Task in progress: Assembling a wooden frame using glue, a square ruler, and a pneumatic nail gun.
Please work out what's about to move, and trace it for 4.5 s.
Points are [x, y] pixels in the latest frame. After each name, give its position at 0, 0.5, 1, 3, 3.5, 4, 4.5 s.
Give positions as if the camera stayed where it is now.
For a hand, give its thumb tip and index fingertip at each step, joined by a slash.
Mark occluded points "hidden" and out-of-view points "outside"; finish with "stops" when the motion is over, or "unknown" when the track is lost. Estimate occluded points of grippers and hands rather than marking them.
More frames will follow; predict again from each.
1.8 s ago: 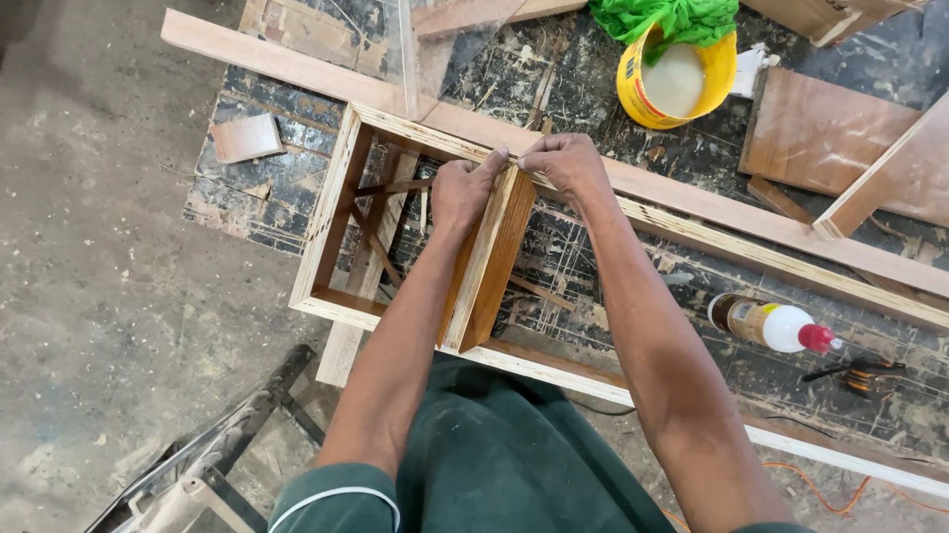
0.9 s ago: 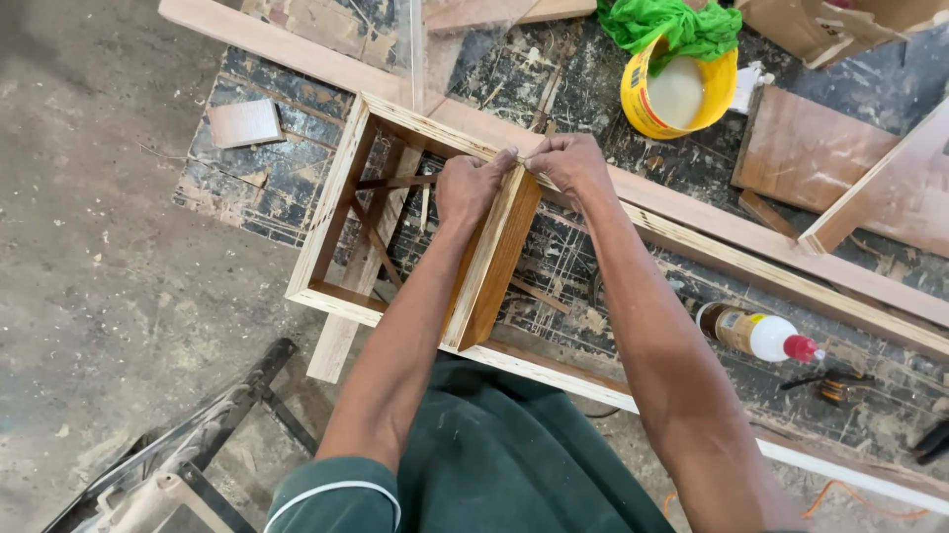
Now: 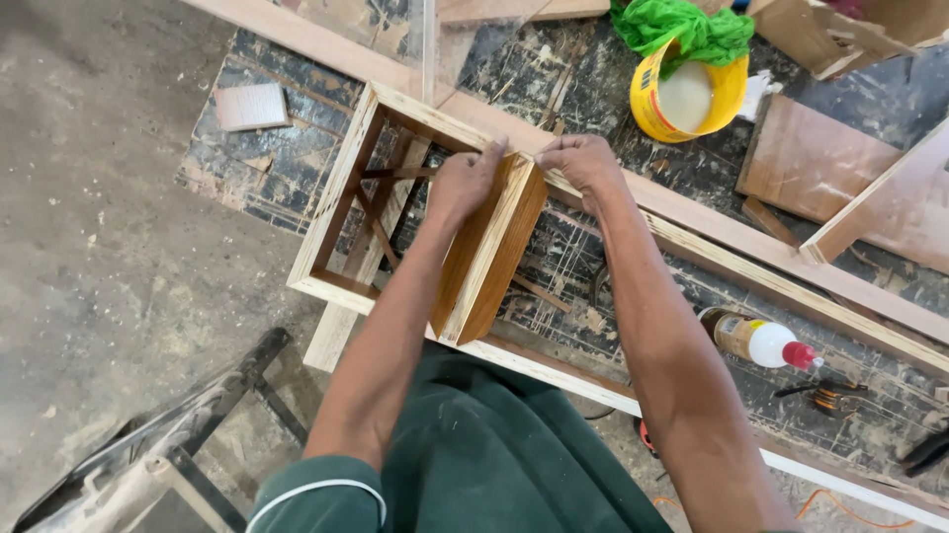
left hand: [500, 141]/[489, 187] [452, 351]/[436, 284] [461, 342]/[434, 289] [760, 461]/[764, 461] [938, 517]/[932, 512] outside [938, 454]/[939, 439]
right hand: [540, 162]/[541, 155] [553, 158]/[555, 153] [551, 150]/[552, 145] outside outside outside outside

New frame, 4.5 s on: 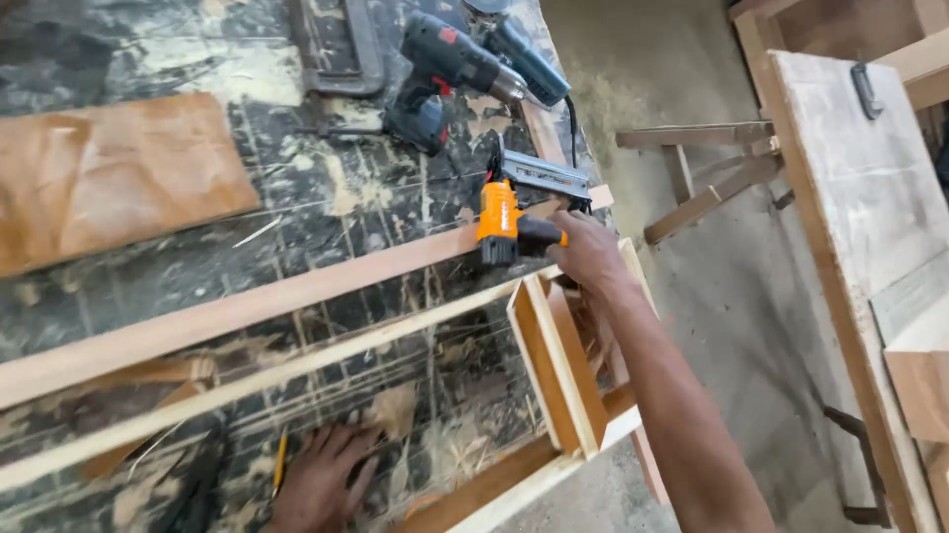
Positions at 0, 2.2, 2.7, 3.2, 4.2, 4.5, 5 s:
orange pneumatic nail gun: [513, 210] hidden hidden hidden hidden outside hidden
left hand: [370, 467]/[379, 431] outside unknown

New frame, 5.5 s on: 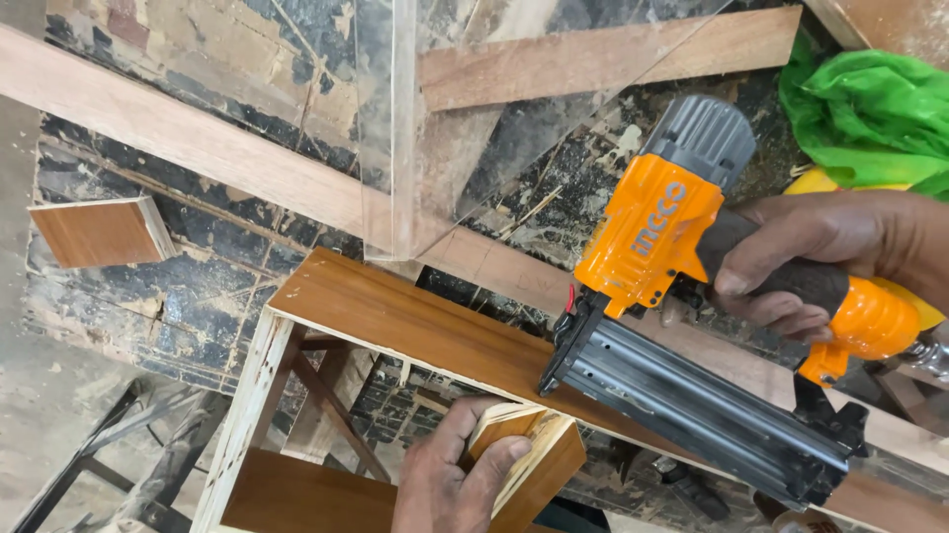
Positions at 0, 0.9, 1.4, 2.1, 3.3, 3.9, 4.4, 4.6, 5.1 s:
orange pneumatic nail gun: [660, 255] [659, 258] [663, 253] [799, 298] [737, 330] [721, 317] [718, 316] [715, 316] [701, 298]
left hand: [520, 438]/[514, 406] [521, 437]/[514, 406] [521, 430]/[513, 403] [519, 376]/[502, 386] [564, 514]/[475, 422] [558, 504]/[482, 433] [557, 500]/[481, 430] [551, 500]/[478, 425] [551, 486]/[473, 422]
right hand: [726, 288]/[754, 297] [719, 297]/[733, 302] [731, 293]/[722, 310] [848, 349]/[846, 359] [802, 360]/[833, 388] [786, 363]/[797, 369] [784, 359]/[796, 366] [778, 357]/[818, 364] [755, 327]/[774, 353]

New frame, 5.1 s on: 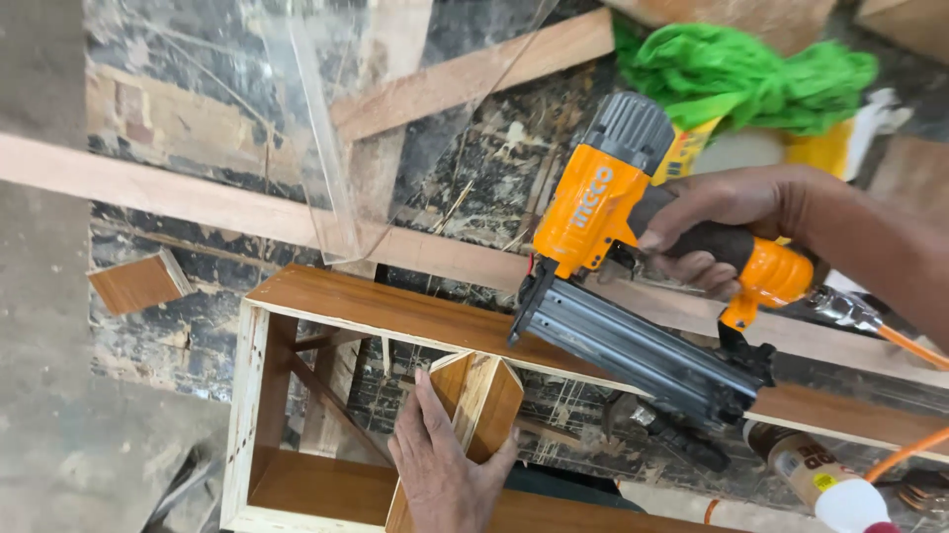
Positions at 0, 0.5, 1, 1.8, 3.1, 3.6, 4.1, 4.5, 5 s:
orange pneumatic nail gun: [601, 230] [872, 299] [769, 484] outside hidden hidden hidden outside outside
clear triangular square ruler: [378, 107] [378, 107] [378, 107] [378, 107] [395, 28] [405, 28] [306, 206] [348, 248] [357, 243]
left hand: [511, 435]/[416, 375] [501, 322]/[506, 299] [507, 352]/[550, 308] outside/[412, 464] [353, 257]/[350, 211] [371, 53]/outside [282, 211]/[329, 184] [360, 273]/[394, 253] [382, 270]/[414, 243]
right hand: [652, 247]/[677, 269] [884, 379]/[876, 386] [741, 526]/[744, 487] outside unknown

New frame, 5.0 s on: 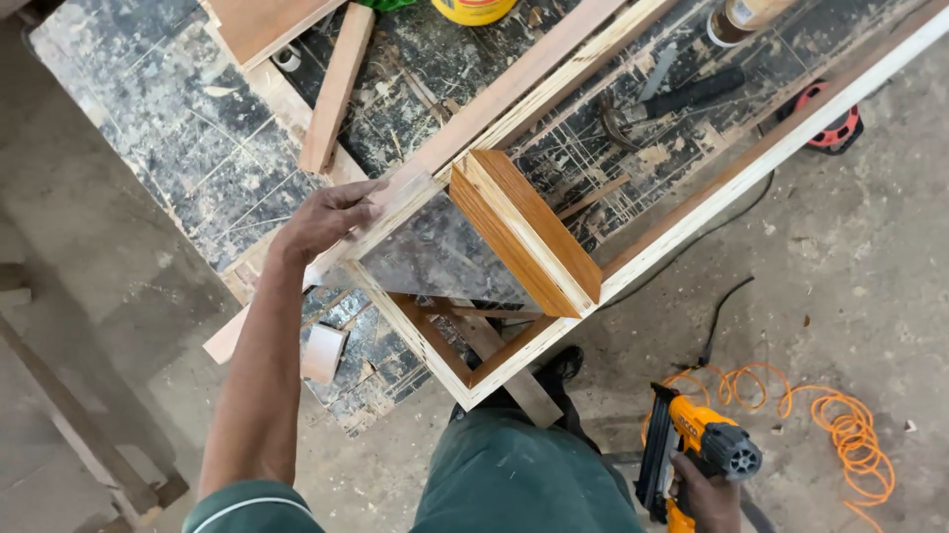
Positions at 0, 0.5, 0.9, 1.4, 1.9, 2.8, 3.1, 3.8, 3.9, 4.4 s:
orange pneumatic nail gun: [692, 440] [668, 447] [689, 479] [656, 463] [598, 397] [601, 357] [601, 355] [620, 353] [626, 353] [679, 425]
clear triangular square ruler: [415, 249] [400, 234] [400, 215] [405, 185] [400, 174] [433, 158] stops
left hand: [380, 211]/[385, 185] [406, 192]/[404, 159] [439, 184]/[439, 153] [462, 168]/[464, 138] [470, 161]/[471, 129] [495, 148]/[502, 116] [493, 147]/[501, 117] [488, 135]/[496, 107] [491, 133]/[498, 105] [497, 124]/[499, 100]
right hand: [676, 456]/[682, 456] [647, 458]/[650, 463] [669, 488]/[662, 486] [645, 483]/[631, 459] [582, 418]/[571, 428] [587, 365]/[574, 375] [583, 367]/[571, 382] [599, 366]/[584, 378] [606, 368]/[593, 374] [669, 441]/[656, 407]

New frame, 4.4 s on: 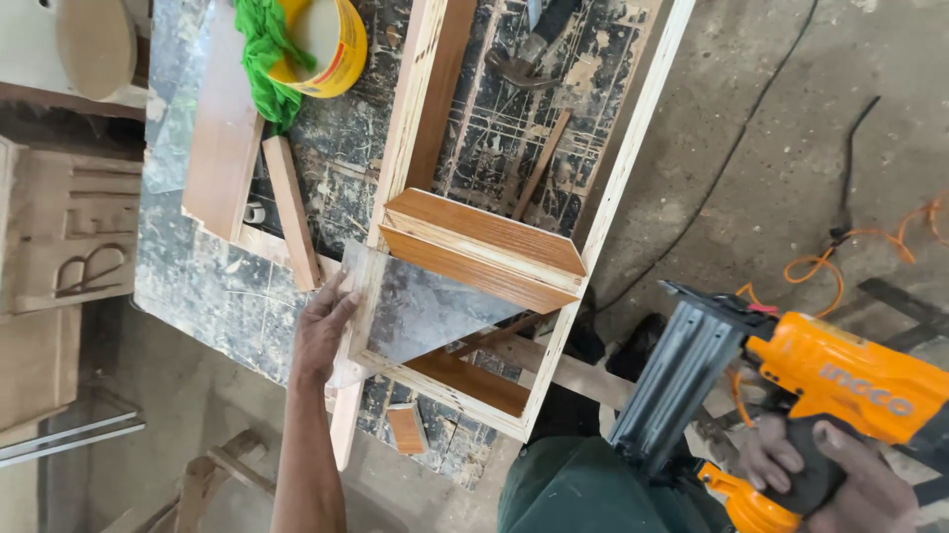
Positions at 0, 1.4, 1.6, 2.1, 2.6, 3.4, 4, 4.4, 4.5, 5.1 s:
orange pneumatic nail gun: [823, 392] [705, 322] [703, 317] [683, 298] [698, 295] [694, 284] [683, 285] [676, 281] [675, 284] [678, 267]
clear triangular square ruler: [399, 311] [378, 260] [371, 258] [361, 252] [387, 249] [376, 236] [365, 234] stops
left hand: [356, 299]/[346, 274] [333, 247]/[320, 221] [329, 248]/[317, 222] [324, 237]/[316, 212] [350, 233]/[343, 205] [342, 217]/[333, 193] [330, 216]/[321, 190] [327, 215]/[317, 191] [327, 213]/[320, 189] [331, 210]/[325, 187]
right hand: [827, 438]/[773, 386] [722, 354]/[662, 334] [713, 347]/[654, 328] [690, 333]/[661, 333] [699, 329]/[676, 330] [689, 317]/[665, 320] [677, 318]/[679, 341] [670, 319]/[672, 339] [669, 320]/[670, 340] [673, 303]/[645, 304]

